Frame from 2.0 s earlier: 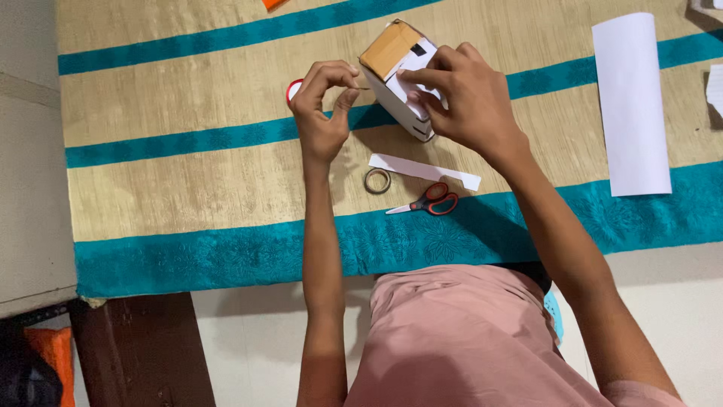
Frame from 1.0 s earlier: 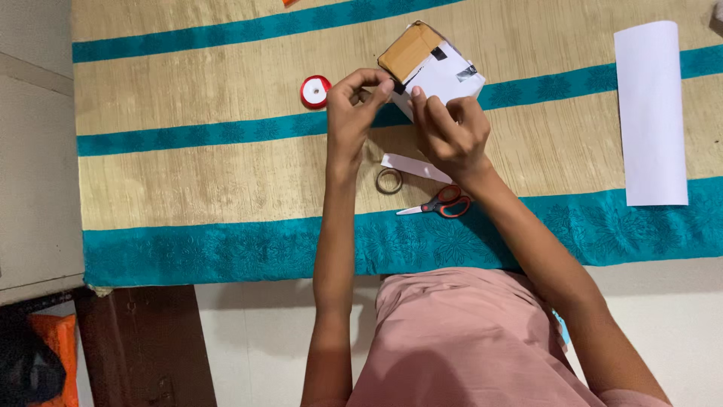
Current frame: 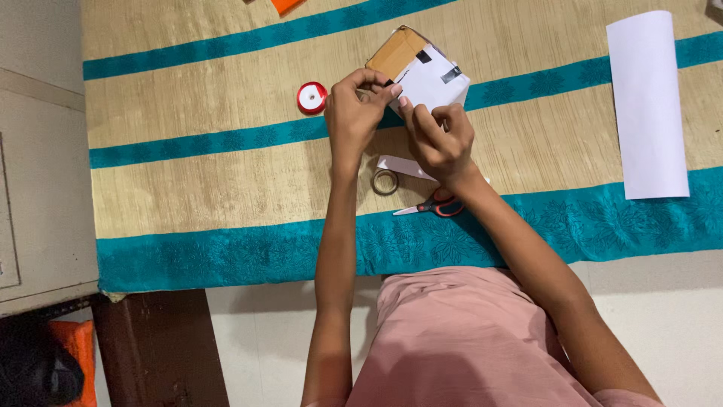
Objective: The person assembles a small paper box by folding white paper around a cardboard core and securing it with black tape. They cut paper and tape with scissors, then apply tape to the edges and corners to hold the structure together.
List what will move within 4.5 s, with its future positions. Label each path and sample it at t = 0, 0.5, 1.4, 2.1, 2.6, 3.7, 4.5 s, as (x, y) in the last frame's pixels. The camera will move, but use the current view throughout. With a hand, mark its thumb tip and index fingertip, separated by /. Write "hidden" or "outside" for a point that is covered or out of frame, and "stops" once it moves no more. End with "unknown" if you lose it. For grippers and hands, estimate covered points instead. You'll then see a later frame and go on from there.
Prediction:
cardboard box wrapped in white paper: (416, 72) (418, 70) (414, 75) (413, 77) (422, 90) (413, 92) (413, 81)
long white paper sheet: (647, 105) (647, 105) (647, 105) (647, 105) (647, 105) (655, 101) (445, 169)
left hand: (397, 89)/(385, 86) (398, 85)/(382, 71) (394, 82)/(379, 55) (392, 82)/(348, 35) (401, 98)/(380, 53) (433, 150)/(367, 132) (463, 196)/(424, 132)
right hand: (414, 111)/(403, 98) (417, 119)/(406, 102) (414, 119)/(402, 104) (412, 120)/(401, 104) (437, 128)/(477, 69) (584, 138)/(644, 107) (456, 245)/(446, 219)

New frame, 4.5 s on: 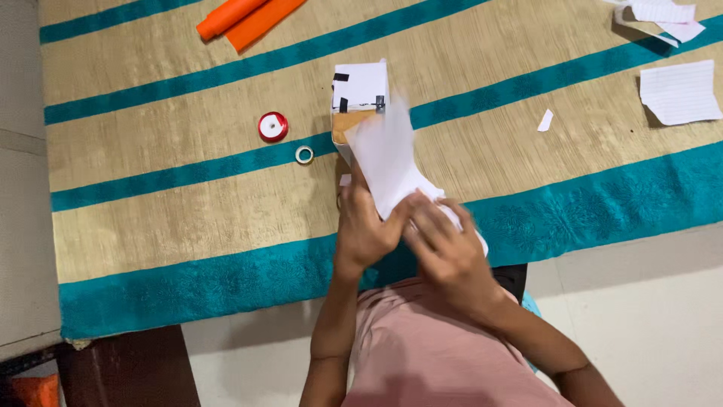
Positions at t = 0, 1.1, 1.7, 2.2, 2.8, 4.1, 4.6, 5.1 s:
cardboard box wrapped in white paper: (358, 99) (358, 99) (361, 85) (367, 55) (353, 89) (375, 79) (386, 106) (387, 95)
long white paper sheet: (401, 175) (368, 186) (372, 169) (377, 121) (369, 75) (468, 22) (449, 53) (435, 89)
small piece of black tape: (342, 104) (342, 104) (348, 89) hidden hidden hidden hidden hidden
left hand: (416, 194)/(376, 140) (352, 145)/(335, 154) (355, 130)/(351, 100) (357, 78)/(363, 54) (323, 48)/(316, 58) (352, 73)/(334, 75) (364, 128)/(348, 147) (374, 125)/(362, 154)
right hand: (419, 245)/(406, 220) (385, 149)/(403, 168) (385, 129)/(375, 103) (396, 68)/(387, 52) (386, 53)/(390, 32) (475, 11)/(471, 9) (461, 46)/(457, 60) (442, 99)/(444, 103)

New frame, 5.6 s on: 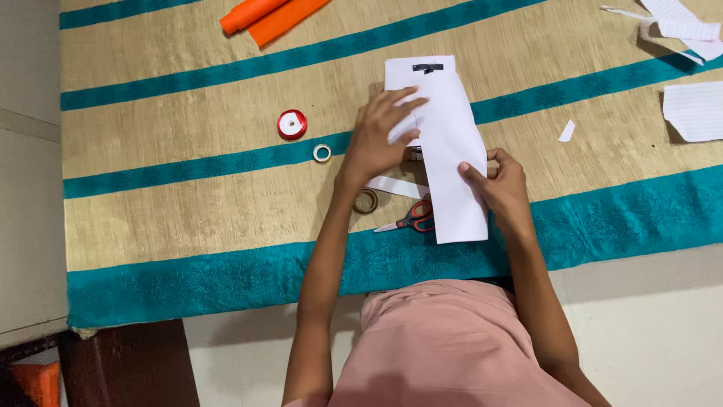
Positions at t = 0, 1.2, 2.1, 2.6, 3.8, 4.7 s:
long white paper sheet: (452, 153) (443, 142) (487, 135) (519, 144) (525, 130) (525, 130)
black tape roll: (365, 201) (365, 201) (365, 201) (365, 201) (422, 221) (432, 218)
left hand: (417, 135)/(422, 103) (430, 126)/(429, 100) (474, 131)/(480, 98) (364, 207)/(351, 180) (405, 224)/(402, 209) (412, 220)/(413, 215)
right hand: (461, 166)/(474, 164) (466, 146)/(467, 153) (503, 161)/(511, 164) (552, 165)/(571, 156) (427, 215)/(427, 203) (441, 207)/(440, 205)

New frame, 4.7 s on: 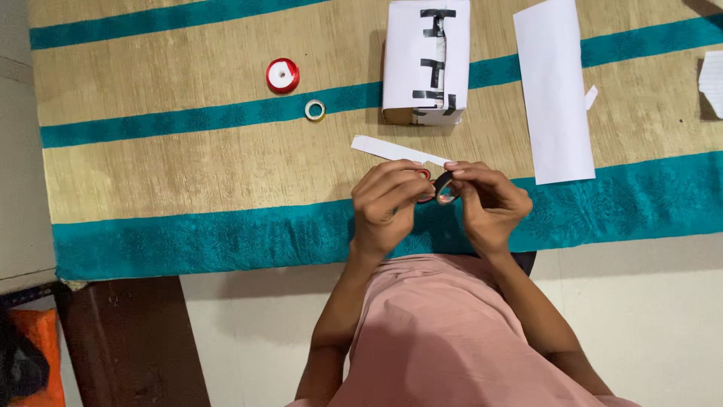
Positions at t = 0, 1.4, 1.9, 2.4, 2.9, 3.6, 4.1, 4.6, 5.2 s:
black tape roll: (445, 187) (460, 145) (440, 135) (446, 149) (429, 153) (431, 159) (436, 159) (432, 141) (433, 142)
left hand: (424, 188)/(426, 183) (447, 146)/(474, 119) (435, 120)/(423, 97) (427, 168)/(435, 144) (408, 165)/(424, 145) (415, 156)/(423, 142) (422, 156)/(428, 141) (408, 157)/(422, 135) (406, 157)/(410, 150)
right hand: (457, 174)/(457, 172) (483, 154)/(473, 150) (464, 160)/(451, 148) (454, 150)/(446, 163) (438, 163)/(430, 163) (435, 170)/(424, 168) (438, 170)/(430, 165) (426, 168)/(429, 139) (436, 169)/(429, 147)

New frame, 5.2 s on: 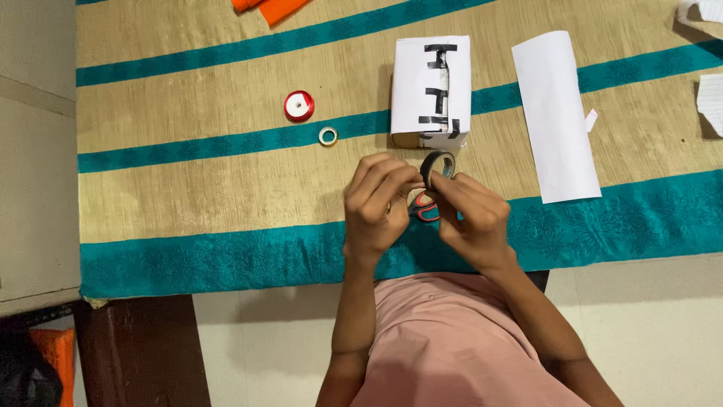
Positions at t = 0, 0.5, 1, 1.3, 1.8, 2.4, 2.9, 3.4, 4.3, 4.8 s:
black tape roll: (437, 170) (428, 171) (438, 159) (429, 163) (431, 166) (436, 157) (437, 154) (431, 157) (439, 147) (434, 148)
left hand: (410, 178)/(414, 172) (403, 182)/(408, 173) (391, 201)/(397, 195) (406, 176)/(403, 156) (408, 174)/(411, 171) (416, 177)/(423, 162) (416, 169)/(416, 164) (409, 171)/(414, 166) (417, 164)/(412, 135) (407, 166)/(405, 150)
right hand: (439, 190)/(432, 169) (434, 200)/(423, 174) (432, 174)/(430, 158) (430, 183)/(429, 163) (436, 190)/(429, 167) (440, 182)/(435, 160) (442, 183)/(436, 158) (433, 189)/(429, 159) (439, 182)/(434, 147) (435, 183)/(427, 149)

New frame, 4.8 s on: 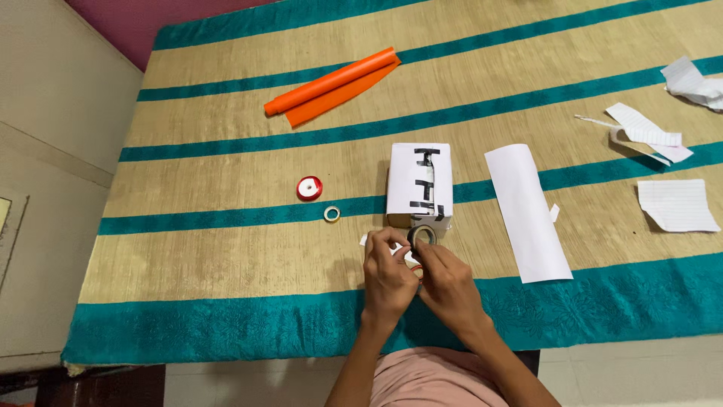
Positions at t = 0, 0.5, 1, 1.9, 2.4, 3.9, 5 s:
left hand: (400, 252)/(399, 237) (410, 254)/(419, 229) (416, 242)/(412, 237) (406, 238)/(402, 240) (399, 241)/(401, 240) (400, 236)/(400, 229) (404, 238)/(404, 225)
right hand: (424, 269)/(417, 238) (436, 252)/(431, 226) (429, 257)/(424, 229) (425, 260)/(414, 234) (421, 263)/(411, 235) (418, 253)/(412, 225) (423, 249)/(421, 224)

